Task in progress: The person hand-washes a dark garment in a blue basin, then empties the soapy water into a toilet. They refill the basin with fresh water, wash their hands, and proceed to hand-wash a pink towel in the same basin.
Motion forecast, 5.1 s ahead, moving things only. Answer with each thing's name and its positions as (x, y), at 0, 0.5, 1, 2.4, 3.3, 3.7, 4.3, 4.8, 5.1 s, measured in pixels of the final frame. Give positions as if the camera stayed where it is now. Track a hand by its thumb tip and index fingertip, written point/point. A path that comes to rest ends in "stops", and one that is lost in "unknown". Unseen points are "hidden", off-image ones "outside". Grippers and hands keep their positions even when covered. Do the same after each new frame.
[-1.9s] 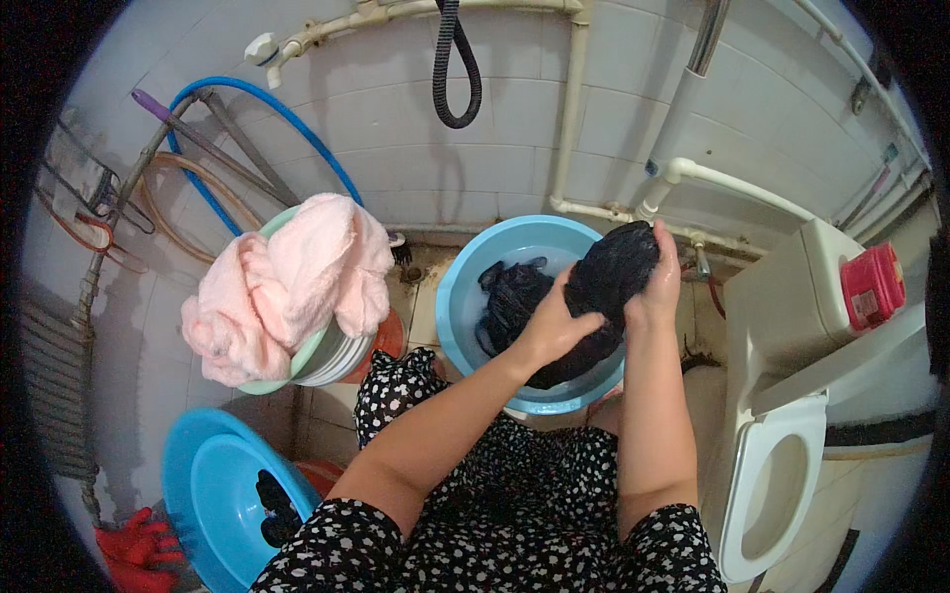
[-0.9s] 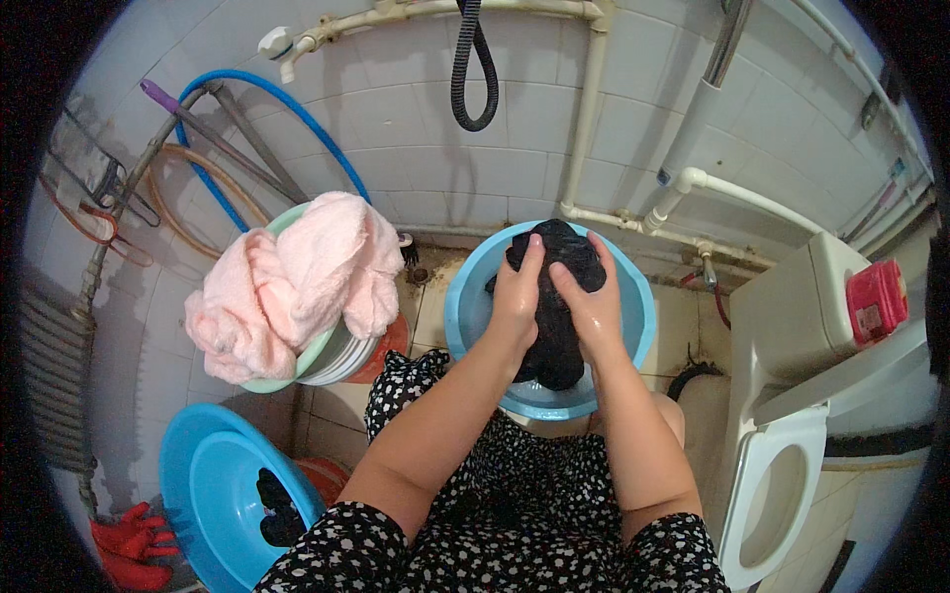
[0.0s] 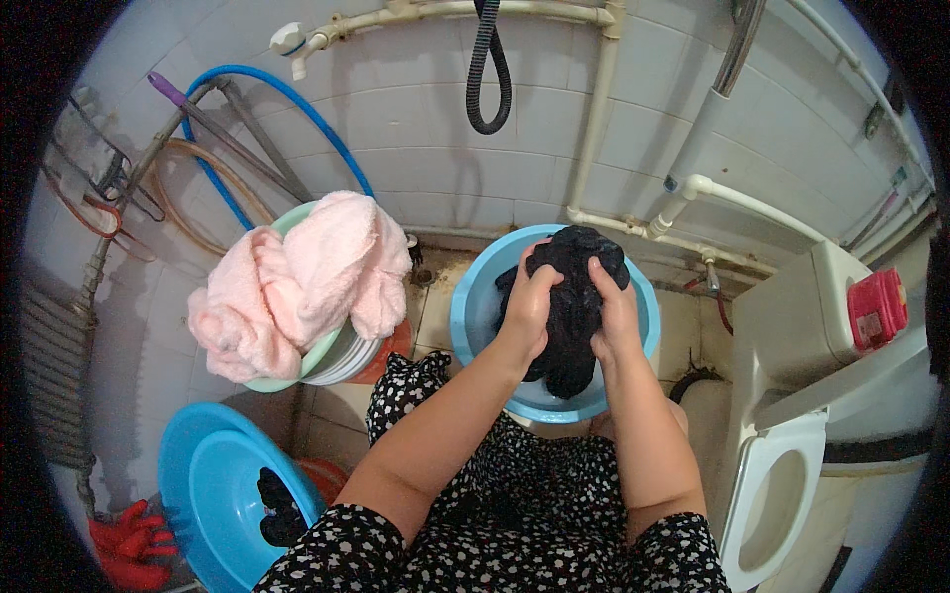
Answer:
black garment: (573, 304) (578, 303) (589, 300) (560, 311) (597, 285) (565, 345) (568, 288) (569, 305) (577, 314)
left hand: (557, 272)/(556, 243) (563, 275)/(560, 241) (567, 275)/(564, 242) (538, 254)/(558, 256) (544, 266)/(533, 262) (536, 258)/(590, 282) (552, 249)/(532, 236) (573, 287)/(568, 279) (567, 287)/(567, 273)
right hand: (595, 260)/(587, 252) (601, 261)/(595, 252) (609, 259)/(603, 249) (574, 264)/(586, 253) (671, 246)/(656, 218) (575, 366)/(549, 351) (596, 258)/(605, 242) (586, 260)/(589, 268) (598, 261)/(601, 268)

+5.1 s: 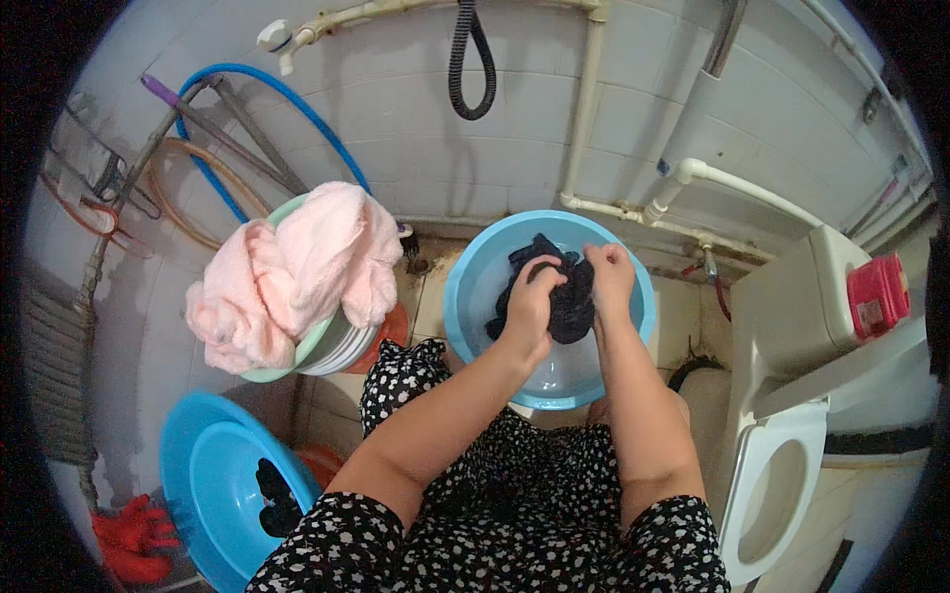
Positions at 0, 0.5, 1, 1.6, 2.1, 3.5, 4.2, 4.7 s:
black garment: (566, 299) (539, 287) (540, 282) (538, 289) (545, 279) (542, 316) (606, 248) (564, 281)
left hand: (554, 272)/(554, 259) (534, 233)/(559, 249) (530, 257)/(545, 260) (528, 241)/(554, 254) (527, 269)/(530, 261) (564, 291)/(592, 261) (544, 279)/(557, 222) (570, 287)/(547, 206)
right hand: (586, 246)/(590, 253) (524, 338)/(516, 321) (518, 280)/(533, 285) (547, 285)/(555, 280) (505, 303)/(517, 298) (545, 301)/(556, 254) (673, 212)/(665, 196) (579, 262)/(587, 220)

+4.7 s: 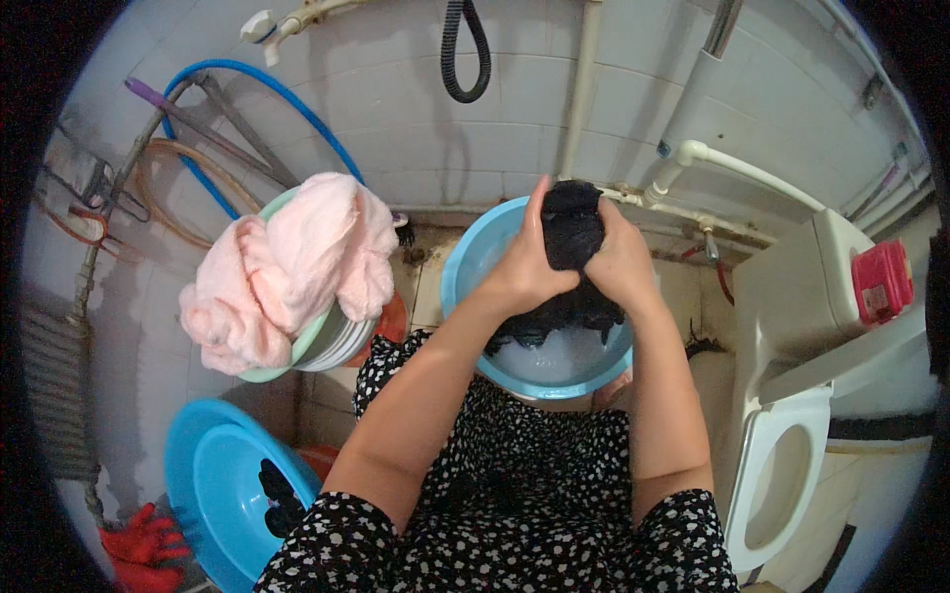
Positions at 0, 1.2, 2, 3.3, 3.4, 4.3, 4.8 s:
black garment: (570, 267) (584, 269) (587, 286) (566, 274) (570, 269) (544, 265) (582, 286)
left hand: (577, 273)/(552, 189) (562, 250)/(561, 194) (604, 277)/(595, 195) (524, 214)/(514, 184) (523, 214)/(513, 184) (495, 203)/(473, 176) (523, 211)/(511, 186)
right hand: (586, 246)/(593, 203) (638, 246)/(644, 211) (577, 277)/(597, 199) (582, 244)/(590, 217) (587, 231)/(597, 205) (576, 248)/(549, 205) (542, 314)/(527, 277)

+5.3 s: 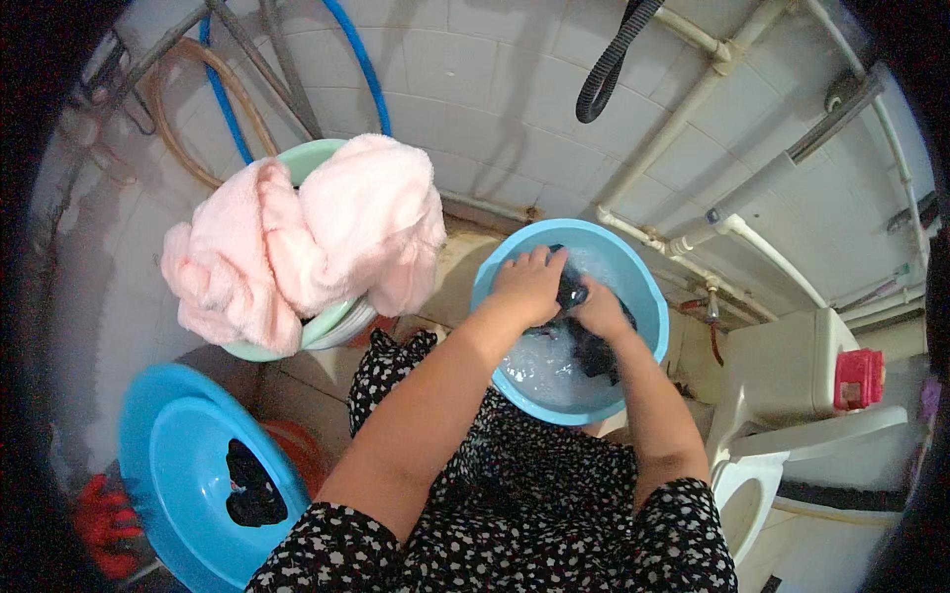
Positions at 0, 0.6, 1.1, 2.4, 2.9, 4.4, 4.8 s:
black garment: (580, 314) (650, 277) (564, 319) (615, 285) (594, 290) (619, 302) (586, 287)
left hand: (557, 308)/(565, 251) (617, 264)/(607, 221) (543, 323)/(555, 285) (620, 250)/(631, 214) (563, 290)/(563, 252) (612, 282)/(615, 251) (585, 219)/(606, 210)
right hand: (573, 312)/(577, 282) (703, 260)/(700, 215) (591, 338)/(598, 310) (646, 284)/(648, 262) (631, 287)/(645, 248) (667, 285)/(676, 232) (575, 330)/(603, 267)

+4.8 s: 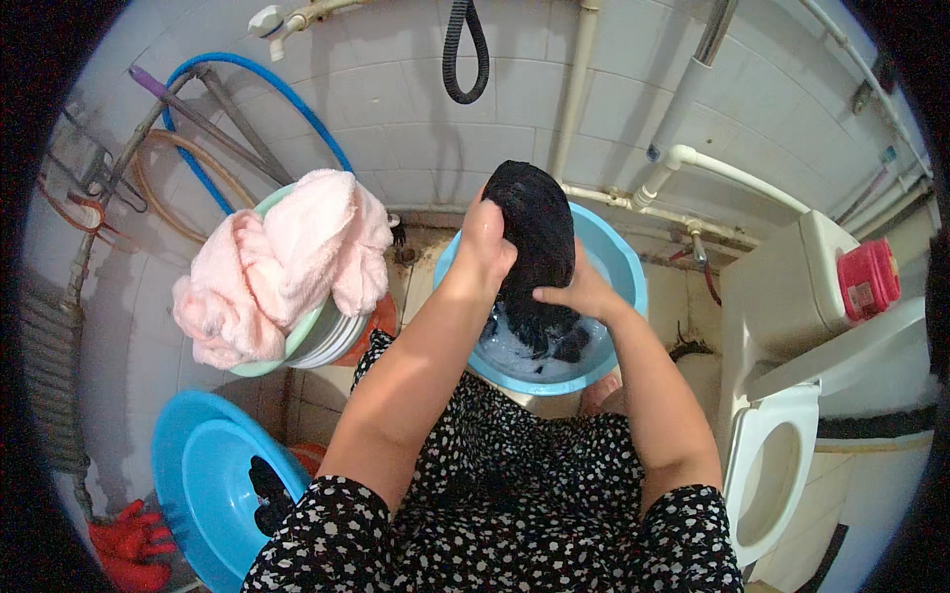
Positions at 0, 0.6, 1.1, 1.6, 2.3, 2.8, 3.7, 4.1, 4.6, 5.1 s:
black garment: (534, 252) (551, 247) (582, 248) (558, 283) (540, 303) (543, 305) (557, 301) (550, 314) (520, 255) (543, 220)
left hand: (511, 188)/(529, 174) (541, 191)/(552, 175) (575, 208)/(558, 172) (575, 273)/(576, 254) (546, 310)/(569, 292) (550, 299)/(562, 240) (590, 307)/(589, 286) (566, 309)/(549, 269) (528, 209)/(510, 199) (561, 229)/(562, 219)
right hand: (537, 297)/(555, 231) (541, 283)/(563, 216) (599, 222)/(584, 212) (576, 263)/(585, 233) (595, 281)/(576, 243) (572, 296)/(568, 273) (591, 230)/(596, 221) (568, 246)/(575, 236) (592, 228)/(564, 273) (616, 217)/(586, 216)

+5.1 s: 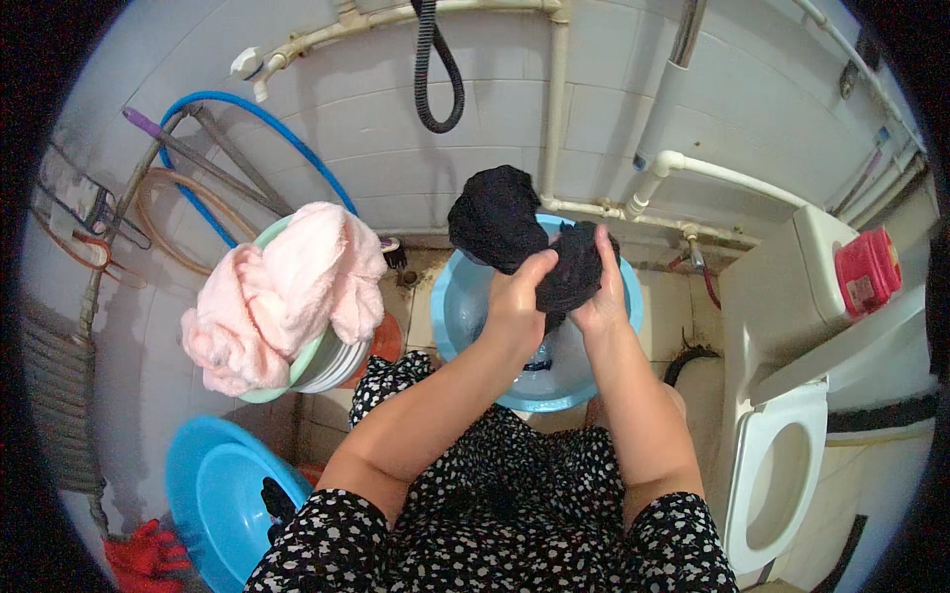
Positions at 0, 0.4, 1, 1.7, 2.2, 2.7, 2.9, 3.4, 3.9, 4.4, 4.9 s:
black garment: (527, 242) (587, 274) (533, 257) (512, 256) (536, 266) (520, 279) (523, 280) (555, 293) (528, 306) (521, 277) (558, 279)
left hand: (543, 251)/(545, 240) (578, 322)/(554, 269) (527, 257)/(524, 246) (507, 238)/(512, 231) (535, 256)/(549, 241) (484, 233)/(510, 228) (482, 231)/(510, 231) (539, 307)/(516, 221) (533, 280)/(536, 241) (495, 251)/(516, 221) (567, 305)/(548, 232)
right hand: (600, 232)/(570, 234) (566, 262)/(552, 261) (578, 257)/(563, 252) (534, 305)/(538, 278) (545, 358)/(526, 337) (545, 323)/(539, 283) (544, 323)/(543, 286) (559, 304)/(564, 270) (556, 296)/(568, 218) (572, 262)/(571, 231) (608, 216)/(583, 209)

